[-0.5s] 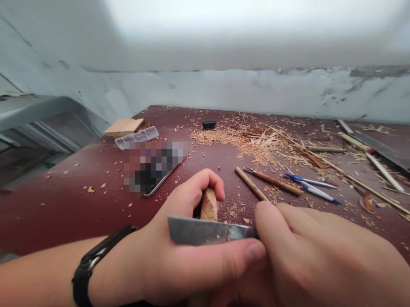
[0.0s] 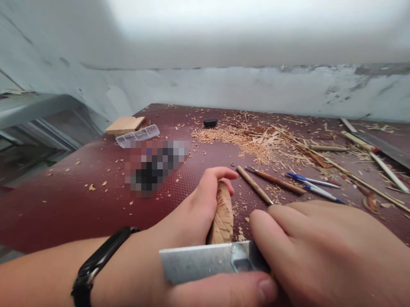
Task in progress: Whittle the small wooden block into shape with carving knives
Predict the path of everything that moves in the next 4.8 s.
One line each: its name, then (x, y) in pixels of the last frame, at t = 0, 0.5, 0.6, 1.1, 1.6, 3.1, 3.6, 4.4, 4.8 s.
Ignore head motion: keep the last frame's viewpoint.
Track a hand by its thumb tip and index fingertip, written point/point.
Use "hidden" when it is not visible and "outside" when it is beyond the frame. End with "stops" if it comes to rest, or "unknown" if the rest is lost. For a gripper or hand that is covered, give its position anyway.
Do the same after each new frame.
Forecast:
small carved wooden block: (214, 213) (217, 216) (216, 215) (219, 217) (222, 223) (219, 212) (221, 217) (216, 205) (223, 225)
yellow and black utility knife: (245, 257) (244, 238) (245, 235) (242, 243) (243, 252) (243, 226) (246, 226) (251, 225) (248, 249)
right hand: (278, 244)/(275, 262) (276, 239)/(274, 251) (276, 242)/(273, 255) (274, 240)/(272, 255) (270, 238)/(269, 255) (257, 229)/(278, 248) unknown

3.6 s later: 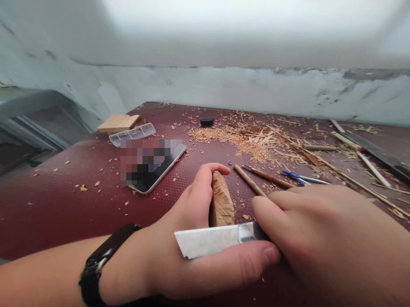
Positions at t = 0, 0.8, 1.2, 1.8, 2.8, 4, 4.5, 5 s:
small carved wooden block: (222, 213) (216, 202) (223, 222) (217, 204) (221, 218) (215, 212) (219, 213) (219, 218)
yellow and black utility knife: (245, 222) (250, 222) (247, 245) (246, 219) (243, 240) hidden (242, 233) (238, 232)
left hand: (254, 274)/(246, 193) (265, 259)/(234, 183) (263, 272)/(243, 188) (268, 250)/(232, 201) (261, 268)/(235, 184) (272, 268)/(232, 214) (261, 274)/(232, 202) (261, 277)/(237, 214)

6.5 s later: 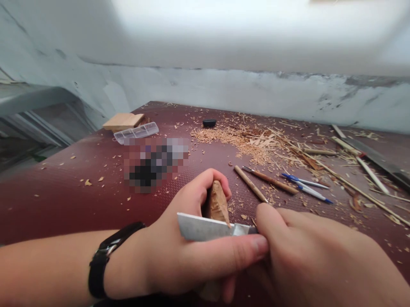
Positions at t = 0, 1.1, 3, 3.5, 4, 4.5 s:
small carved wooden block: (217, 212) (224, 229) hidden (217, 214) (213, 210) (217, 214)
yellow and black utility knife: (243, 230) (239, 254) (232, 239) (235, 230) (234, 227) (235, 231)
left hand: (266, 273)/(228, 211) (264, 286)/(232, 224) unknown
right hand: (242, 223)/(256, 226) (267, 240)/(270, 261) (265, 241)/(258, 250) (275, 239)/(263, 245) (279, 241)/(270, 253) (266, 231)/(267, 246)

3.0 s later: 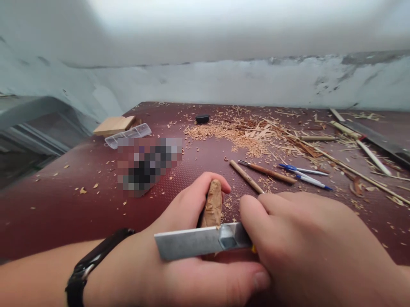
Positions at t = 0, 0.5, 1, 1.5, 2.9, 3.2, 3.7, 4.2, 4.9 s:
small carved wooden block: hidden (212, 212) (208, 209) (212, 212) (209, 209) (209, 209) (205, 201) (205, 212) (206, 231)
yellow and black utility knife: (231, 236) (233, 226) (232, 223) (233, 227) (234, 222) (237, 223) (241, 217) (234, 257) (236, 216)
right hand: (264, 235)/(257, 246) (274, 233)/(262, 240) (279, 234)/(269, 248) (265, 225)/(266, 241) (268, 228)/(263, 245) (285, 235)/(266, 239) (273, 232)/(270, 242) (261, 234)/(255, 247) (264, 227)/(260, 237)

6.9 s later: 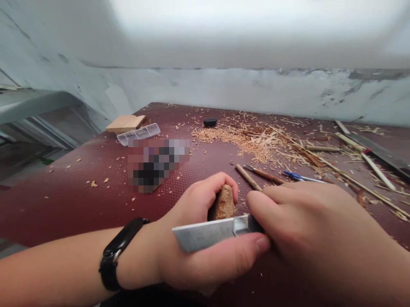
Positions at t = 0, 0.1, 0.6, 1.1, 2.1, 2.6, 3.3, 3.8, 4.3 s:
small carved wooden block: (224, 211) (222, 215) (220, 212) (217, 206) (219, 218) (224, 218) (223, 214) (218, 207) (222, 226)
yellow and black utility knife: (243, 225) (243, 233) (242, 224) (244, 220) (244, 237) (245, 235) (246, 230) (244, 215) (245, 247)
left hand: (265, 270)/(237, 214) (264, 272)/(236, 211) (262, 263)/(235, 211) (266, 264)/(232, 209) (259, 272)/(229, 209) (272, 269)/(234, 216) (259, 262)/(234, 210) (266, 244)/(230, 209) (264, 283)/(234, 210)
right hand: (265, 222)/(271, 239) (264, 229)/(269, 242) (276, 224)/(271, 238) (263, 223)/(267, 233) (262, 235)/(265, 247) unknown

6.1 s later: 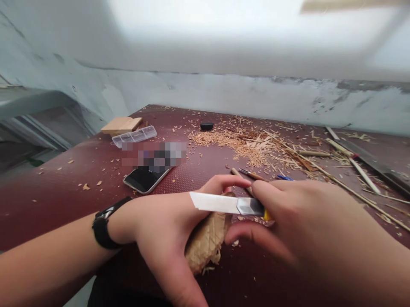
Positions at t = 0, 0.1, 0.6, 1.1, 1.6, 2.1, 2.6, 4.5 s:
small carved wooden block: (207, 240) (206, 224) (207, 209) (207, 213) (214, 208) (214, 221) (214, 217) (218, 209)
yellow and black utility knife: (246, 206) (249, 201) (252, 167) (234, 201) (230, 214) (232, 213) (239, 207) hidden
left hand: outside/(258, 223) outside/(252, 193) (212, 240)/(222, 160) (248, 249)/(234, 181) (244, 254)/(240, 184) (251, 243)/(236, 188) (251, 233)/(224, 190) (260, 243)/(229, 178)
right hand: (230, 220)/(249, 202) (240, 207)/(254, 204) (248, 179)/(261, 179) (225, 209)/(236, 202) (240, 213)/(250, 223) (265, 216)/(262, 229) (274, 228)/(261, 235) unknown

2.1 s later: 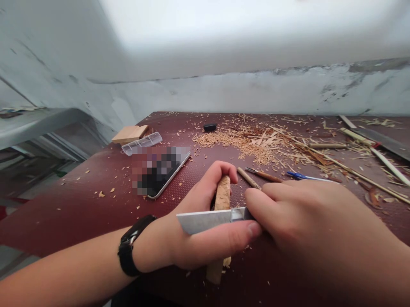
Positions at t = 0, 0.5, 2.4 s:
small carved wooden block: (220, 223) (220, 219) (224, 211)
yellow and black utility knife: (240, 214) (247, 208) hidden
left hand: (260, 246)/(241, 188) (260, 235)/(229, 190) (270, 246)/(233, 178)
right hand: (275, 216)/(272, 230) (286, 228)/(272, 236) unknown

